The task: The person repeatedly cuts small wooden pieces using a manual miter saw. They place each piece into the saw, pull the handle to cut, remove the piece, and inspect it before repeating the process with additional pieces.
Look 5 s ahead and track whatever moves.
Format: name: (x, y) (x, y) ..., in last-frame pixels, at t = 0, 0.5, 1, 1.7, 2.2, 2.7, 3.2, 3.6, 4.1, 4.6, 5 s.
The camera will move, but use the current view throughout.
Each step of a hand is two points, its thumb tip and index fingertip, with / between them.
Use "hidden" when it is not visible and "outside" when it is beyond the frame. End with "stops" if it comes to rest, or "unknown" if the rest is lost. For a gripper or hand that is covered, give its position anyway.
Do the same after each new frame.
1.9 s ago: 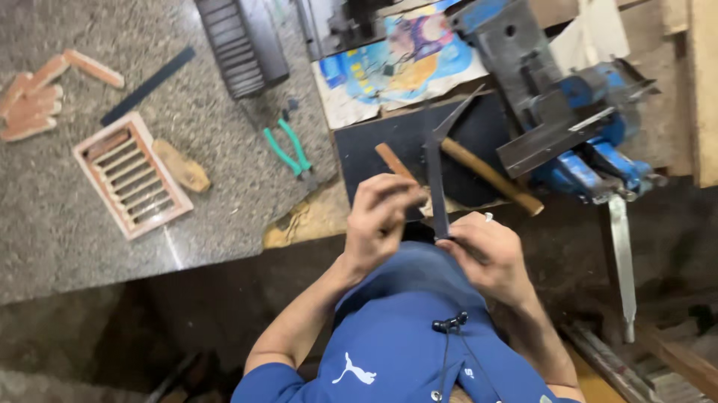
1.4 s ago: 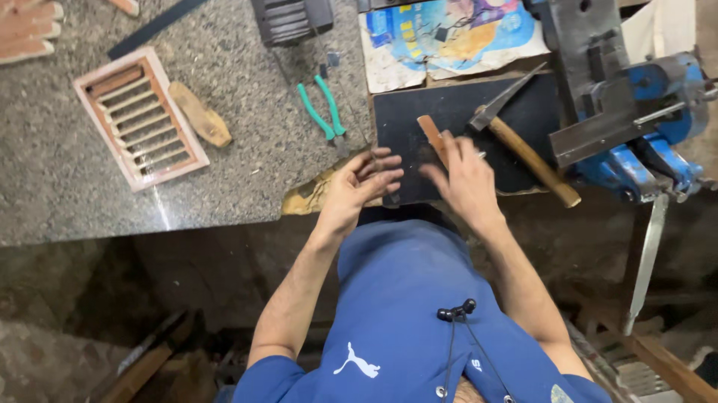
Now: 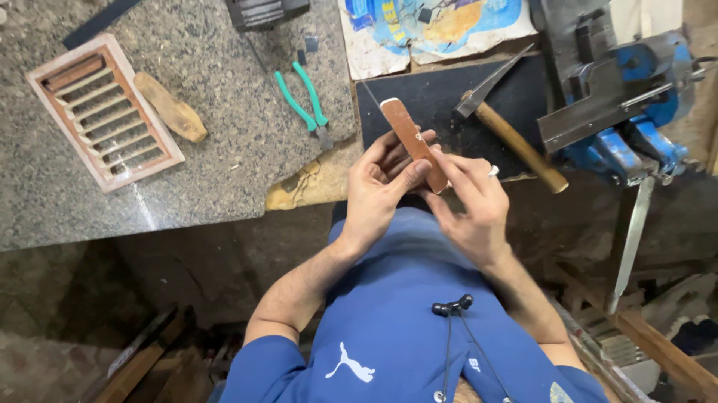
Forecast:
orange-brown notched wooden piece: (415, 143) (485, 159) (522, 183) (442, 131) (473, 123) stops
bent dark steel strip: (379, 107) (415, 136) hidden hidden (556, 28) outside outside outside outside outside outside
long steel lever handle: (632, 241) (632, 241) (632, 241) (632, 241) (632, 241) (644, 258) (629, 248) (614, 235) (629, 243) stops
left hand: (421, 165)/(413, 130) (407, 166)/(417, 149) (422, 188)/(451, 171) (382, 135)/(396, 128) (515, 48)/(528, 35) (620, 0)/outside (633, 4)/outside (628, 4)/outside outside (630, 4)/outside outside
right hand: (424, 191)/(435, 150) (500, 181)/(519, 155) (530, 193)/(554, 171) (451, 143)/(455, 118) (637, 232)/(702, 223) (669, 291)/(684, 303) (651, 281)/(663, 290) (642, 276)/(654, 281) (641, 274)/(655, 277) stops

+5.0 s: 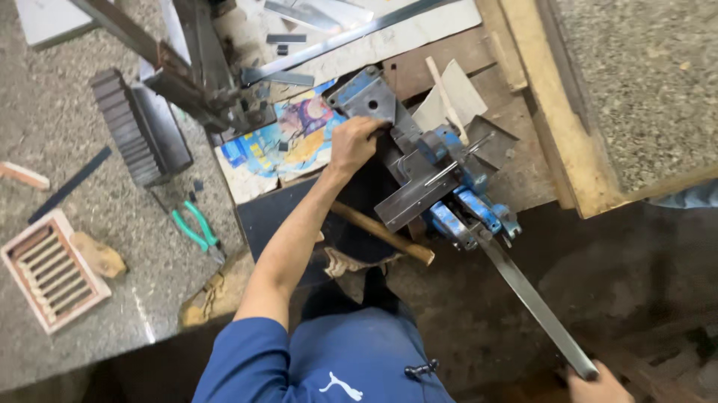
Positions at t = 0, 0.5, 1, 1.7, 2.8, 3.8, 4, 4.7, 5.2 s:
orange-brown notched wooden piece: (317, 237) (317, 237) (317, 237) (317, 237) (279, 267) (277, 277) (284, 253) (283, 227) (283, 227)
bent dark steel strip: (392, 121) (389, 113) (327, 167) (246, 236) (216, 244) (247, 253) (254, 222) (86, 173) outside
wooden-handled hammer: (372, 227) (372, 227) (372, 227) (372, 227) (372, 227) (372, 227) (372, 227) (350, 221) (274, 165)
long steel lever handle: (537, 306) (535, 303) (553, 284) stops
left hand: (385, 124)/(395, 110) (378, 121)/(392, 116) (337, 236)/(347, 230) (234, 259)/(241, 255) (186, 269)/(202, 254) (222, 285)/(231, 257) (241, 247)/(244, 237) (84, 191)/(66, 182) outside
right hand: (555, 341)/(575, 335) (539, 352)/(557, 343) (397, 251)/(392, 228) (238, 275)/(243, 270) (243, 304)/(244, 274) (257, 309)/(260, 286) (267, 268)/(269, 252) (327, 232)/(337, 215) (245, 161)/(249, 160)

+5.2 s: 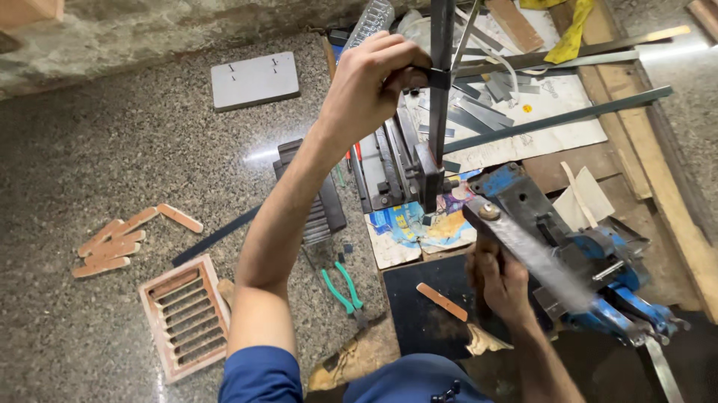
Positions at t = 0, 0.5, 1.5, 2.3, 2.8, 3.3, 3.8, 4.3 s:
orange-brown notched wooden piece: (442, 301) (442, 301) (442, 301) (472, 318) (460, 357) (469, 383) (457, 373) (451, 355)
bent dark steel strip: (439, 78) (436, 85) (458, 114) (425, 276) (470, 327) (493, 356) (491, 352) (479, 325)
wooden-handled hammer: (489, 252) (488, 132) (492, 287) (499, 310) (503, 323) stops
left hand: (409, 71)/(421, 64) (408, 76)/(427, 69) (427, 124)/(435, 113) (390, 298)/(399, 286) (433, 348)/(442, 334) (452, 378)/(457, 356) (457, 386)/(467, 356) (446, 356)/(456, 335)
right hand: (483, 249)/(476, 246) (481, 151)/(497, 131) (482, 272)/(480, 252) (467, 332)/(472, 307) (465, 386)/(473, 350) outside/(481, 384) outside/(473, 386) outside/(474, 377)

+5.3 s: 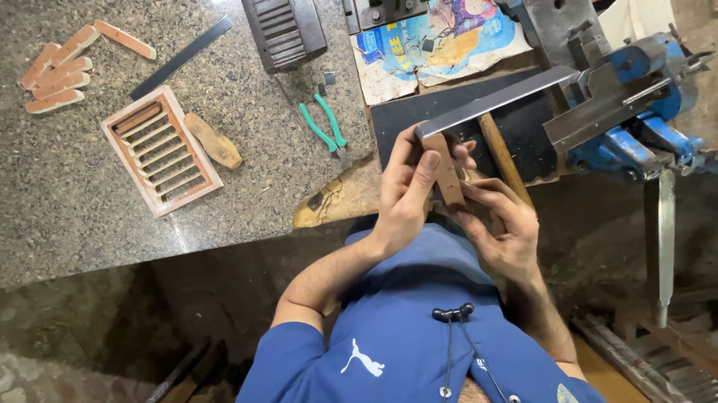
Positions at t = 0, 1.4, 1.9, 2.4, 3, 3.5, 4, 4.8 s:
orange-brown notched wooden piece: (444, 170) (457, 157) (456, 148) stops
bent dark steel strip: (471, 110) (492, 101) (615, 16) (596, 19) (589, 23) (595, 23) (597, 21) (615, 14)
long steel lever handle: (666, 244) (666, 244) (666, 244) (652, 274) (632, 262) (633, 264) (634, 261) (638, 260)
left hand: (431, 158)/(440, 128) (444, 153)/(469, 137) (551, 41)/(572, 31) (551, 25)/(570, 18) (549, 22)/(574, 15) (551, 24)/(577, 14) (561, 20)/(582, 12) (577, 10)/(598, 3)
right hand: (459, 210)/(462, 185) (480, 162)/(493, 133) (640, 252)/(693, 242) (660, 296)/(677, 308) (652, 286)/(671, 296) (654, 292)/(674, 301) (659, 288)/(682, 298) (656, 290)/(675, 301)

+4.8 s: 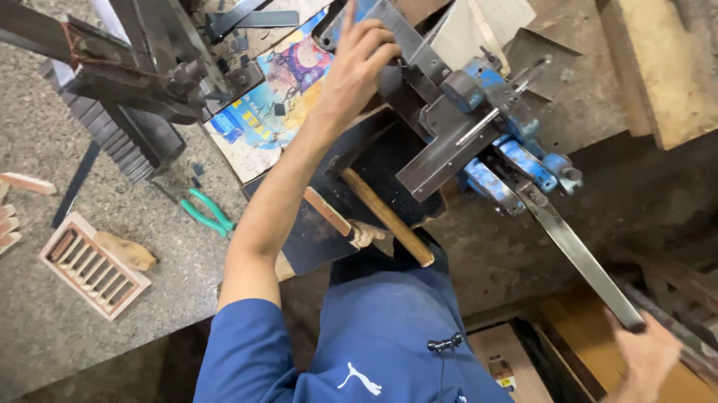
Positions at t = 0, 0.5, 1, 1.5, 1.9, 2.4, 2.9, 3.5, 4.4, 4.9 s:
orange-brown notched wooden piece: (328, 212) (328, 212) (319, 213) (200, 299) (221, 303) (225, 313) (247, 308) (250, 316) (270, 324) (269, 323)
bent dark steel strip: (424, 45) (335, 138) (191, 228) (191, 254) (204, 269) (208, 287) (220, 282) (225, 278) (251, 266) (245, 277)
long steel lever handle: (581, 259) (564, 265) stops
left hand: (385, 51)/(399, 42) (302, 170)/(303, 153) (174, 255)/(182, 243) (181, 285)/(189, 268) (202, 311)/(209, 279) (196, 326)/(203, 285) (202, 319)/(219, 285) (199, 314)/(226, 282) (229, 320)/(243, 282) (244, 323)/(221, 297)
right hand: (598, 294)/(624, 301) (463, 241)/(468, 229) (314, 220)/(314, 194) (211, 317)/(187, 296) (234, 322)/(207, 304) (255, 341)/(235, 293) (285, 331)/(271, 295) (285, 335)/(281, 305) (304, 329)/(295, 309) (290, 312)/(261, 302)

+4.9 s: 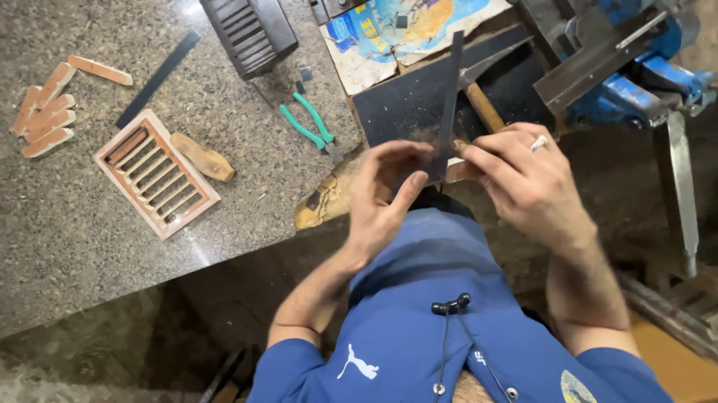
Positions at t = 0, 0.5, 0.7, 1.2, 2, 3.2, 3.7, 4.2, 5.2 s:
orange-brown notched wooden piece: (469, 170) (492, 172) (498, 173) (466, 139) (385, 119) (410, 115) stops
bent dark steel strip: (449, 121) (377, 169) (375, 175) (402, 159) (430, 144) outside outside outside outside
long steel lever handle: (683, 190) (683, 190) (683, 190) (683, 190) (683, 190) (653, 199) (663, 208) (666, 210) (655, 201)
left hand: (427, 178)/(410, 146) (437, 225)/(459, 215) (438, 228)/(463, 218) (418, 197)/(444, 187) (417, 150)/(430, 139) outside outside outside outside
right hand: (474, 172)/(462, 148) (520, 196)/(466, 189) (516, 199)/(466, 191) (499, 117)/(493, 86) (450, 92)/(441, 81) (674, 229)/(694, 236) (693, 236)/(708, 248) (684, 244)/(703, 249) (681, 241)/(696, 238)

